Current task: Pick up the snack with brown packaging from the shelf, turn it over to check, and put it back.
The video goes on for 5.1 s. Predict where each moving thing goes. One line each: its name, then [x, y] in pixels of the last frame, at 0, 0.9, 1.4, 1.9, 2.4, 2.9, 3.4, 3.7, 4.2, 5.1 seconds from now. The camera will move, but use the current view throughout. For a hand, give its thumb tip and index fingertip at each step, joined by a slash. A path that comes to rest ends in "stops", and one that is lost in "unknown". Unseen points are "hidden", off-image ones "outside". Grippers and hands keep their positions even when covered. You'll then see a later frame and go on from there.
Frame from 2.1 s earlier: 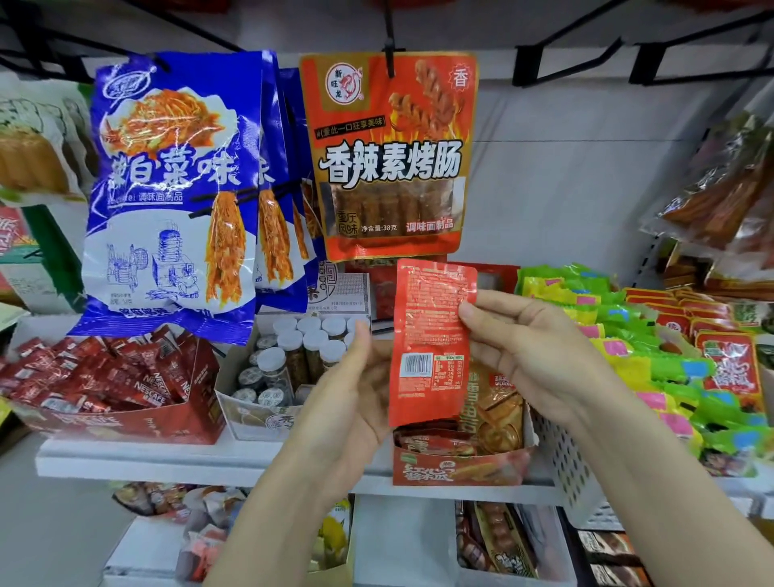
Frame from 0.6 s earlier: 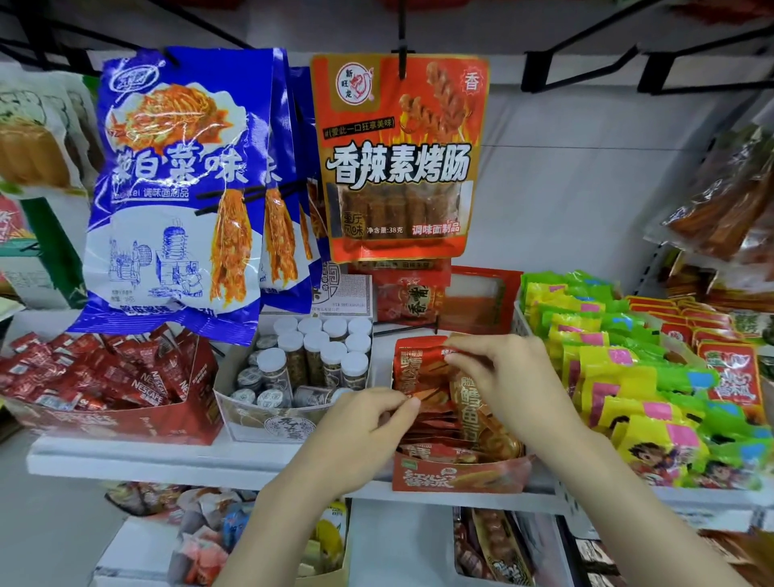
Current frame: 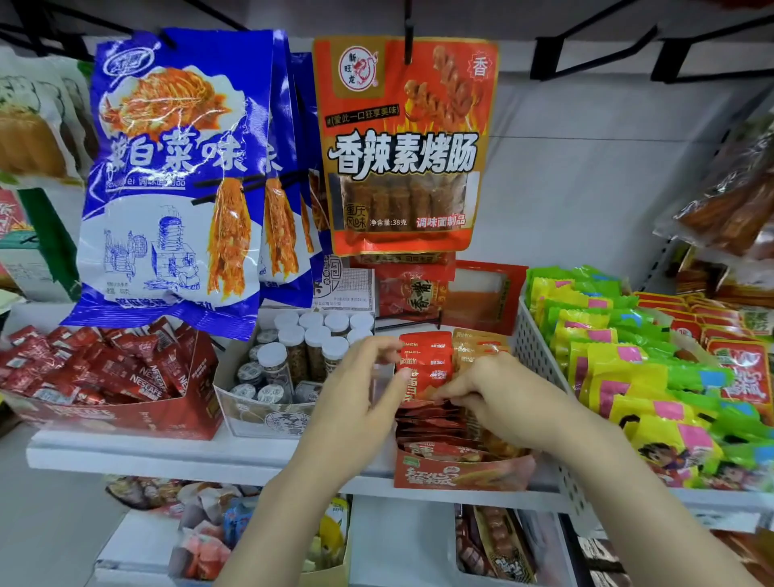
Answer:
red cod tofu snack packet: hidden [432, 370] [465, 325] [450, 365] [458, 333] [442, 347] [441, 342] [433, 349] [466, 316] [434, 394]
left hand: [408, 369]/[412, 354] [414, 408]/[436, 394] [392, 359]/[422, 378] [428, 366]/[452, 347] [455, 366]/[475, 359] [412, 353]/[414, 350] [464, 361]/[488, 361] [406, 349]/[398, 346] [423, 380]/[438, 376] [408, 394]/[423, 400]
right hand: [460, 390]/[421, 390] [432, 340]/[431, 335] [502, 266]/[512, 257] [472, 311]/[468, 308] [472, 299]/[444, 286] [476, 303]/[458, 303] [470, 298]/[440, 290] [505, 266]/[457, 287] [500, 289]/[496, 276] [439, 380]/[428, 374]

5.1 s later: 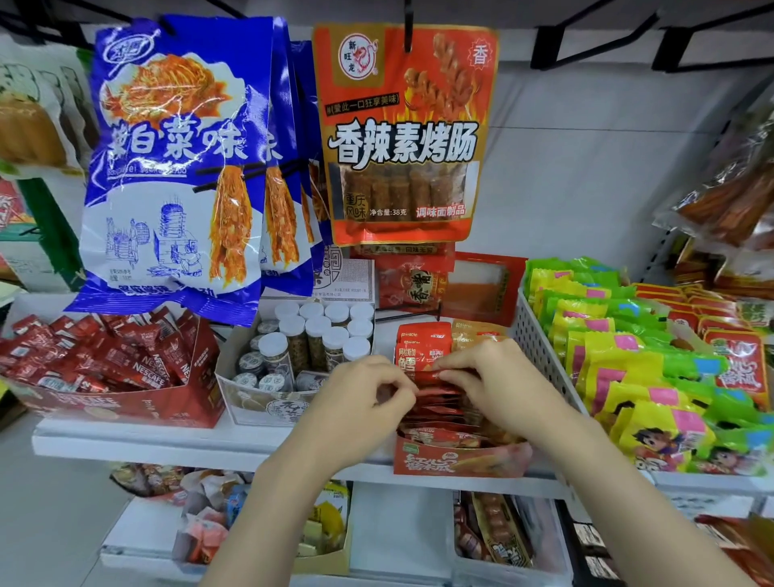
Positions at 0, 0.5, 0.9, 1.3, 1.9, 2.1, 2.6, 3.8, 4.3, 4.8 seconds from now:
red cod tofu snack packet: hidden hidden [440, 375] [436, 341] [455, 316] [438, 345] [482, 335] [441, 344] [444, 332] [441, 317]
left hand: [408, 382]/[422, 389] [417, 380]/[435, 376] [414, 385]/[434, 375] [410, 389]/[429, 382] [416, 377]/[432, 370] [421, 378]/[436, 377] [411, 327]/[432, 332] [409, 329]/[426, 332] [438, 344]/[471, 363] [402, 323]/[404, 313]
right hand: [438, 369]/[427, 363] [454, 336]/[435, 329] [430, 358]/[427, 343] [454, 311]/[452, 307] [484, 285]/[483, 275] [457, 323]/[456, 317] [497, 266]/[500, 255] [469, 302]/[450, 297] [471, 292]/[445, 283] [471, 283]/[467, 277]

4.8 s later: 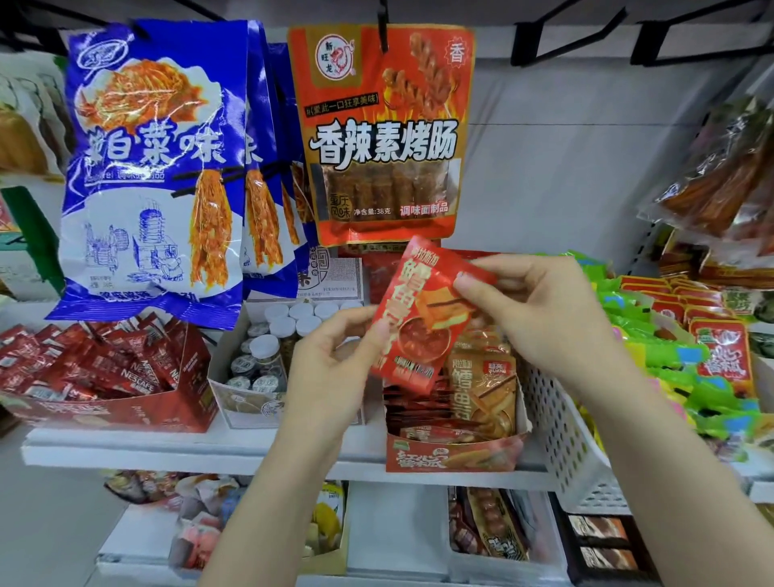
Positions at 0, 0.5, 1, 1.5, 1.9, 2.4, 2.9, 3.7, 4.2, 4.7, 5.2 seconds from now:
red cod tofu snack packet: [426, 315] [428, 337] [421, 377] hidden hidden hidden hidden hidden hidden hidden hidden
red cod tofu snack packet: hidden hidden hidden hidden [430, 362] [425, 365] [440, 314] [423, 345] [422, 337] [426, 325] [443, 323]
left hand: [387, 321]/[390, 312] [429, 385]/[431, 370] [425, 391]/[424, 375] [413, 376]/[422, 368] [411, 379]/[423, 366] [412, 389]/[425, 367] [382, 365]/[394, 380] [364, 324]/[443, 348] [399, 339]/[395, 339] [377, 318]/[415, 333] [413, 343]/[418, 345]
right hand: [455, 280]/[449, 274] [451, 314]/[449, 303] [422, 359]/[412, 353] [432, 330]/[423, 328] [423, 343]/[420, 329] [415, 338]/[411, 336] [467, 259]/[473, 245] [455, 296]/[440, 285] [474, 259]/[428, 286] [453, 296]/[433, 289] [508, 240]/[454, 270]

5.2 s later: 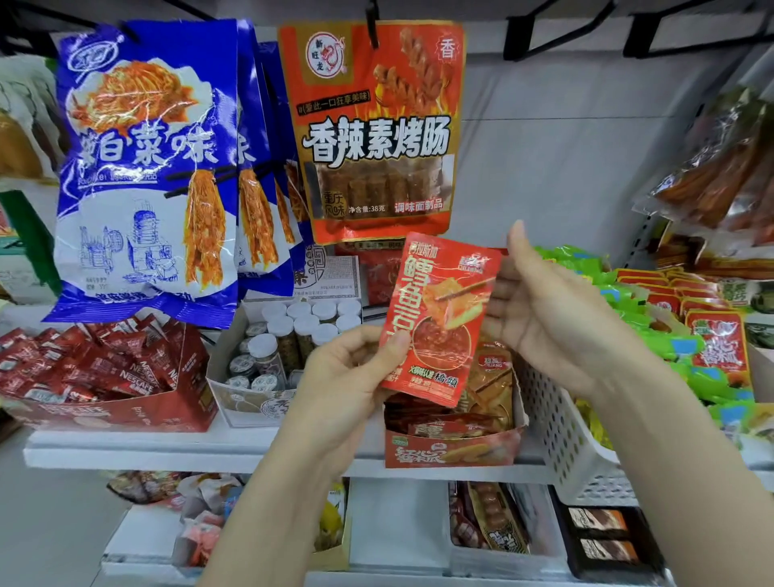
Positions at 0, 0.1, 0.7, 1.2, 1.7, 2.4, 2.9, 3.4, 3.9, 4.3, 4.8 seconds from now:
red cod tofu snack packet: [438, 318] [433, 320] [422, 332] [420, 356] hidden hidden hidden hidden hidden hidden hidden
red cod tofu snack packet: hidden hidden hidden hidden hidden [423, 349] [415, 334] [435, 319] [416, 321] [425, 310] [409, 324]
left hand: [408, 338]/[414, 340] [403, 335]/[408, 338] [419, 368]/[428, 362] [405, 376]/[407, 371] [399, 371]/[403, 370] [391, 373]/[401, 370] [384, 375]/[399, 374] [380, 354]/[384, 333] [388, 351]/[406, 338] [356, 309]/[419, 320] [396, 332]/[396, 333]
right hand: [501, 234]/[448, 265] [466, 264]/[438, 279] [450, 311]/[443, 299] [423, 344]/[406, 341] [421, 327]/[413, 316] [420, 336]/[416, 322] [411, 310]/[412, 303] [457, 271]/[464, 259] [438, 271]/[431, 277] [448, 258]/[427, 264] [461, 250]/[425, 274]

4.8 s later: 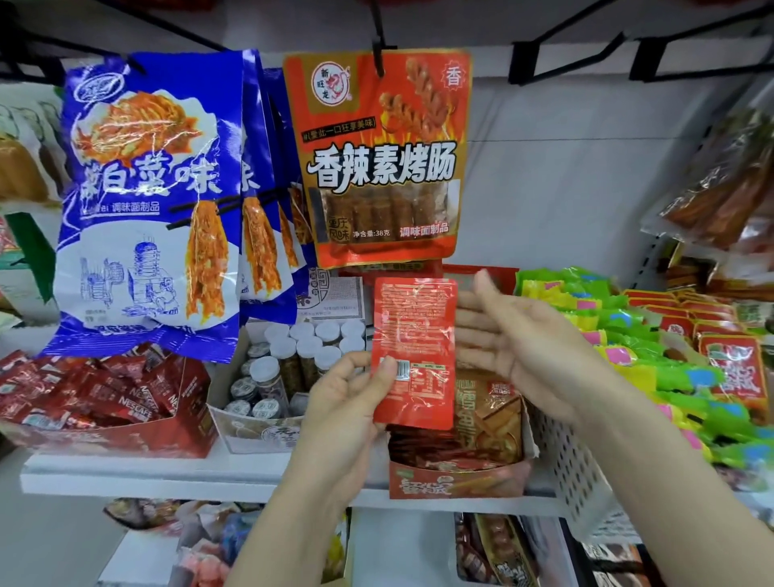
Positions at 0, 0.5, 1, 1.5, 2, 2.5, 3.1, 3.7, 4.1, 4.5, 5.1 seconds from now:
red cod tofu snack packet: [415, 352] [436, 340] [423, 348] [422, 331] [421, 365] hidden hidden hidden hidden hidden hidden
red cod tofu snack packet: hidden hidden hidden hidden hidden hidden [421, 370] [434, 358] [437, 342] [439, 335] [411, 344]
left hand: [402, 361]/[401, 361] [393, 352]/[424, 351] [394, 349]/[386, 345] [423, 392]/[426, 375] [422, 394]/[428, 377] [412, 389]/[419, 373] [411, 392]/[420, 380] [381, 363]/[403, 374] [398, 383]/[404, 360] [385, 363]/[413, 355] [389, 352]/[387, 354]
right hand: [468, 278]/[431, 300] [467, 311]/[452, 307] [482, 276]/[445, 306] [455, 308]/[452, 298] [430, 343]/[422, 340] [443, 353]/[417, 357] [410, 349]/[405, 344] [448, 306]/[454, 296] [461, 293]/[452, 303] [460, 287]/[448, 293] [464, 267]/[425, 293]

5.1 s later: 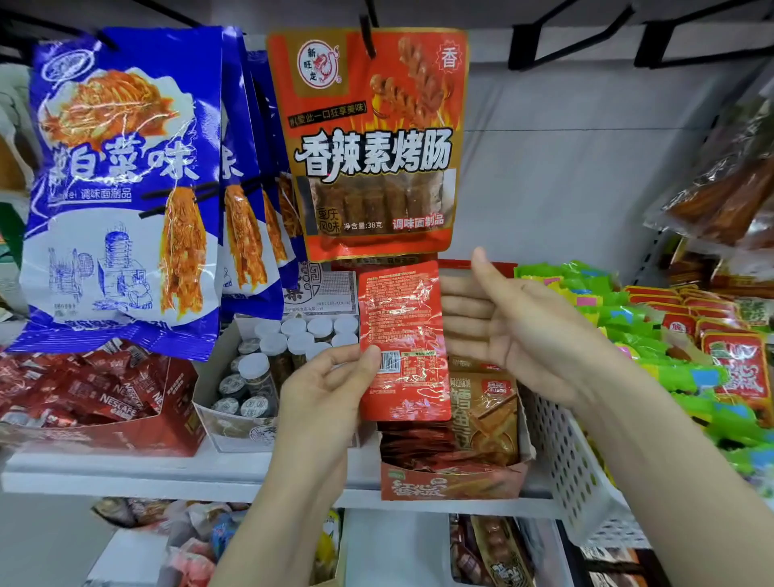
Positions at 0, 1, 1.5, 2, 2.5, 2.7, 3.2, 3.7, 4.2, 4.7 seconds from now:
red cod tofu snack packet: [404, 341] [415, 337] [413, 337] [418, 337] [414, 353] [419, 374] hidden hidden hidden hidden
red cod tofu snack packet: hidden hidden hidden hidden hidden hidden hidden [419, 364] [439, 318] [426, 343]
left hand: [380, 350]/[378, 351] [404, 343]/[462, 358] [399, 346]/[394, 335] [433, 392]/[425, 368] [418, 398]/[415, 369] [418, 398]/[412, 368] [415, 399]/[412, 380] [413, 398]/[410, 381] [398, 370]/[393, 358] [387, 384]/[409, 372]
right hand: [459, 260]/[418, 288] [446, 295]/[421, 288] [450, 287]/[446, 288] [445, 308]/[439, 295] [416, 321]/[411, 315] [416, 353]/[409, 354] [427, 340]/[418, 329] [411, 342]/[411, 336] [454, 259]/[446, 255] [450, 297]/[453, 297]

